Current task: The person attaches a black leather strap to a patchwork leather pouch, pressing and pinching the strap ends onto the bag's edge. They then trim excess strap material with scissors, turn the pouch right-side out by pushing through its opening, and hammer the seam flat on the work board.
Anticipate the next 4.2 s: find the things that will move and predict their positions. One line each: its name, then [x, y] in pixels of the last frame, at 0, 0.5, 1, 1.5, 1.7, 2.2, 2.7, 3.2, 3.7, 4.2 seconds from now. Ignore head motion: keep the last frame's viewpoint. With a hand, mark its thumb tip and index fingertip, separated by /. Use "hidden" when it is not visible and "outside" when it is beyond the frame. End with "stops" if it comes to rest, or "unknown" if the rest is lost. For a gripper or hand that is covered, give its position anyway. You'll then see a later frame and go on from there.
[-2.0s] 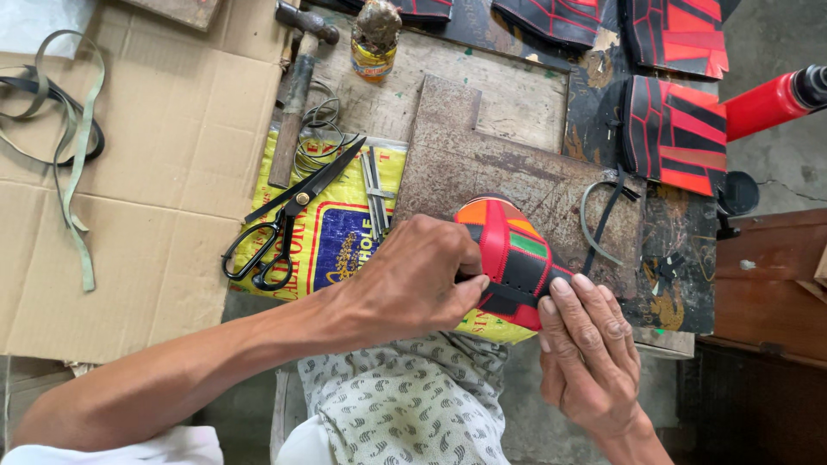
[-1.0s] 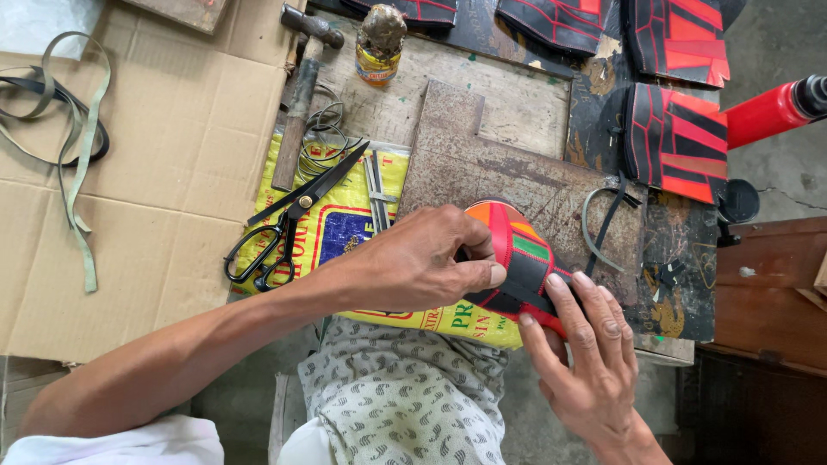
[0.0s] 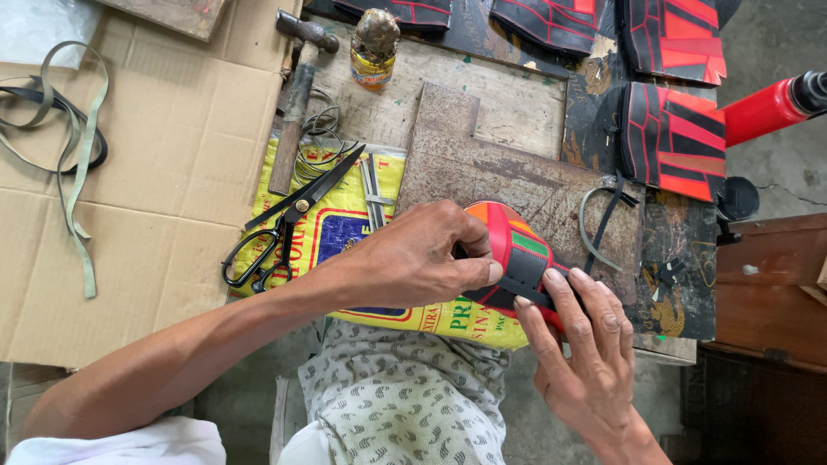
red and black patchwork leather pouch: [512, 265] [512, 265] [508, 264] [505, 261] [501, 259] [493, 247] [490, 246] [489, 243] [490, 237] [489, 235]
black leather strap: [517, 288] [513, 291] [509, 290] [496, 283] [489, 277] [467, 262] [461, 260] [452, 255] [445, 244] [444, 242]
left hand: [492, 273]/[474, 274] [480, 278]/[471, 272] [478, 276]/[466, 271] [473, 276]/[461, 271] [454, 275]/[443, 262] [425, 254]/[411, 249] [424, 253]/[410, 248] [424, 251]/[408, 245] [418, 244]/[415, 244] [413, 241]/[414, 242]
right hand: [549, 324]/[521, 297] [547, 318]/[554, 298] [551, 318]/[541, 289] [545, 329]/[518, 287] [552, 327]/[526, 283] [539, 322]/[521, 277] [507, 319]/[502, 271] [479, 314]/[481, 262] [482, 305]/[475, 257] [488, 301]/[479, 256]

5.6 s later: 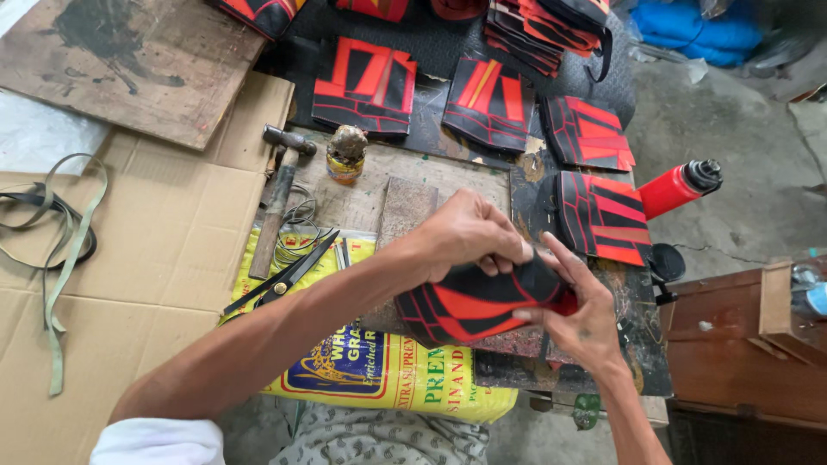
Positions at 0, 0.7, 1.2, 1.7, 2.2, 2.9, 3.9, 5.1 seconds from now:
red and black patchwork leather pouch: [481, 300] [499, 298] [501, 302] [500, 306] [500, 307] [488, 298] [482, 290] [478, 289]
black leather strap: [532, 258] [554, 254] [561, 266] [560, 271] [560, 272] [467, 259] [454, 249] [453, 249]
left hand: [522, 248]/[518, 251] [554, 234]/[549, 238] [563, 249]/[553, 251] [564, 253]/[554, 255] [563, 254]/[554, 256] [536, 244]/[537, 244] [520, 226]/[524, 228] [525, 227]/[527, 228]
right hand: [515, 317]/[559, 228] [564, 267]/[585, 255] [574, 280]/[597, 275] [568, 289]/[593, 283] [570, 287]/[588, 282] [554, 287]/[570, 278] [541, 252]/[557, 229] [544, 267]/[536, 259]

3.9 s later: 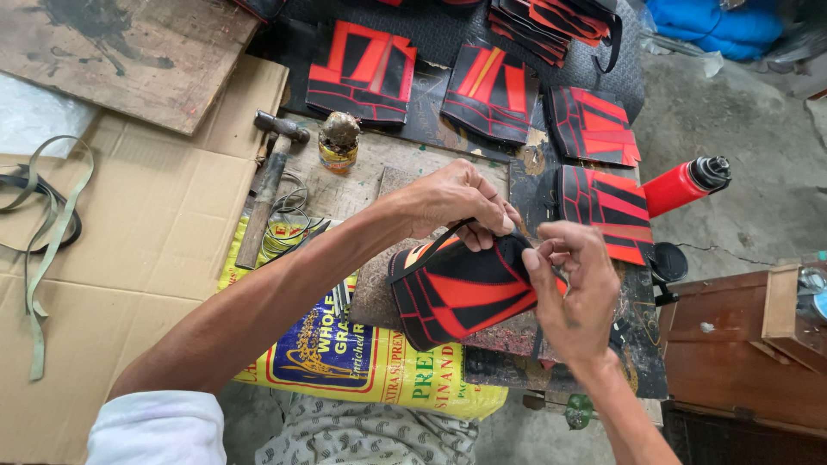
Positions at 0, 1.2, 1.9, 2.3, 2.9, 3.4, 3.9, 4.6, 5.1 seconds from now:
red and black patchwork leather pouch: [465, 288] [462, 287] [467, 286] [467, 292] [475, 310] [470, 314] [475, 301] stops
black leather strap: [439, 244] [438, 245] [436, 248] [445, 257] [508, 276] [495, 299] [510, 322] [517, 332] [525, 325]
left hand: [508, 223]/[513, 225] [513, 224]/[517, 225] [513, 225]/[515, 226] [516, 238]/[519, 237] [497, 271]/[491, 277] [476, 298]/[468, 290] [486, 324]/[476, 322] [496, 336]/[485, 337] [503, 325]/[494, 332]
right hand: [527, 251]/[544, 227] [530, 266]/[521, 258] [540, 249]/[555, 240] [512, 264]/[542, 223] [493, 309]/[501, 251] [494, 330]/[493, 272] [517, 347]/[516, 293] [525, 355]/[525, 301] [537, 346]/[539, 297]

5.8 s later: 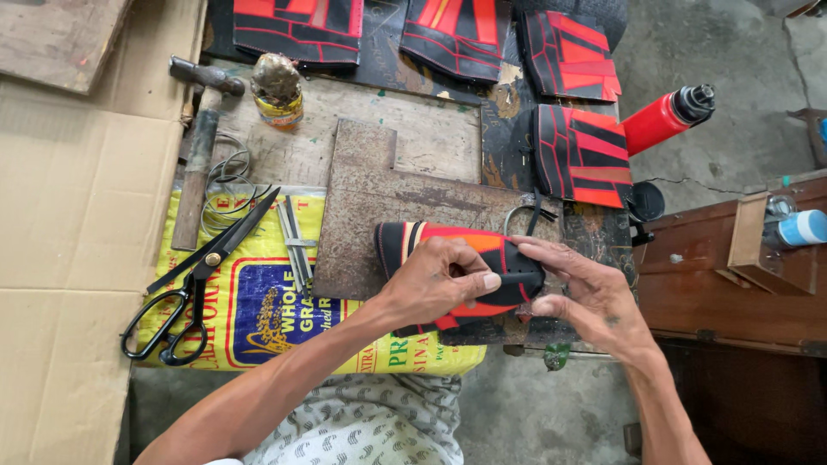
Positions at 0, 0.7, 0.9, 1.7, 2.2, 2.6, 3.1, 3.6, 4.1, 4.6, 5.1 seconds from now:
black leather strap: [517, 279] [516, 278] [515, 277] [515, 276] [509, 271] [483, 272] [481, 269] [462, 264] [440, 262] [438, 269] [432, 278]
left hand: [495, 283]/[487, 287] [493, 279]/[485, 286] [492, 279]/[486, 285] [491, 276]/[479, 286] [484, 274]/[468, 280] [449, 273]/[443, 276] [451, 272]/[441, 273] [449, 265]/[439, 267] [401, 269]/[393, 269] [399, 275]/[395, 273] [399, 282]/[396, 284]
right hand: [530, 303]/[523, 248] [523, 311]/[523, 245] [524, 303]/[524, 241] [532, 283]/[527, 244] [530, 259]/[531, 235] [527, 258]/[523, 240] [508, 256]/[514, 236] [470, 259]/[494, 229] [469, 252]/[494, 222] [478, 256]/[497, 233] [454, 269]/[472, 240]

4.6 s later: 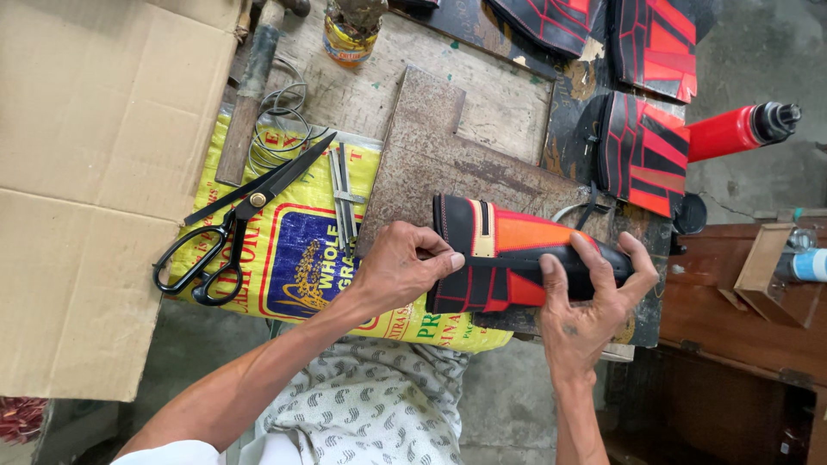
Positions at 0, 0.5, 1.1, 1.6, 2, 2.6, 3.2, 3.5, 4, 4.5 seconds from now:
red and black patchwork leather pouch: [519, 258] [515, 260] [516, 263] [518, 267] [516, 266] [518, 268] [511, 267] [516, 269] [527, 254] [492, 235]
black leather strap: [501, 261] [492, 269] [473, 274] [470, 281] [468, 280] [479, 278] [497, 274] [509, 274] [531, 248] [445, 209]
left hand: [457, 260]/[449, 255] [458, 267]/[450, 266] [454, 273]/[450, 275] [446, 277]/[448, 278] [446, 278]/[444, 282] [469, 277]/[435, 252] [479, 270]/[434, 257] [457, 264]/[415, 259] [482, 235]/[429, 223] [244, 236]/[234, 214]
right hand: [548, 257]/[577, 238] [519, 264]/[542, 238] [483, 268]/[509, 235] [484, 275]/[510, 242] [482, 278]/[509, 244] [487, 273]/[509, 243] [521, 269]/[538, 239] [555, 273]/[599, 233] [601, 279]/[634, 244] [476, 247]/[494, 189]

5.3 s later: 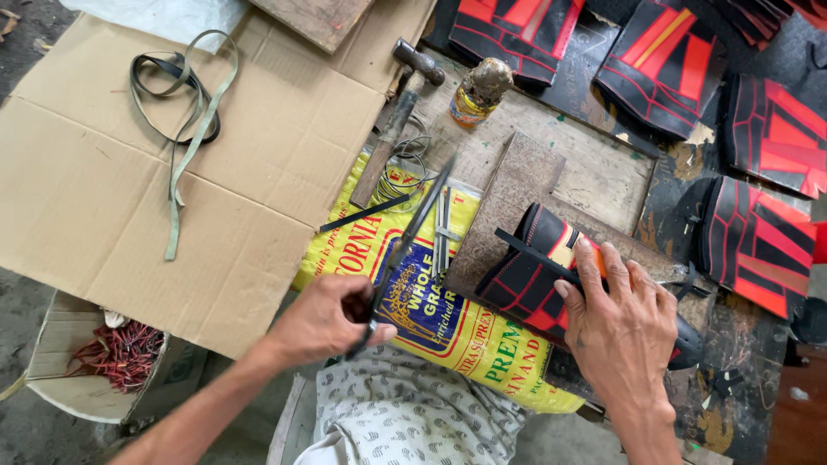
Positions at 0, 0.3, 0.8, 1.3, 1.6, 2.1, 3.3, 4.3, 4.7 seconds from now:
black leather strap: [535, 254] [535, 252] [537, 252] [535, 255] [535, 256] [537, 257] [540, 264] [593, 261] [589, 254]
large black scissors: [395, 256] [409, 283] [450, 320] [454, 317] [455, 318] [462, 321] [400, 264] hidden hidden
left hand: [382, 333]/[363, 318] [400, 359]/[400, 344] [435, 391]/[431, 358] [433, 386]/[430, 354] [430, 386]/[429, 354] [446, 391]/[444, 384] [381, 333]/[377, 330] [509, 217]/[484, 211] [514, 209]/[493, 203]
right hand: [561, 285]/[585, 244] [562, 283]/[586, 242] [565, 282]/[588, 244] [564, 284]/[588, 245] [563, 284]/[586, 245] [561, 284]/[585, 245] [561, 289]/[584, 250] [734, 321]/[712, 286] [700, 309]/[672, 286]

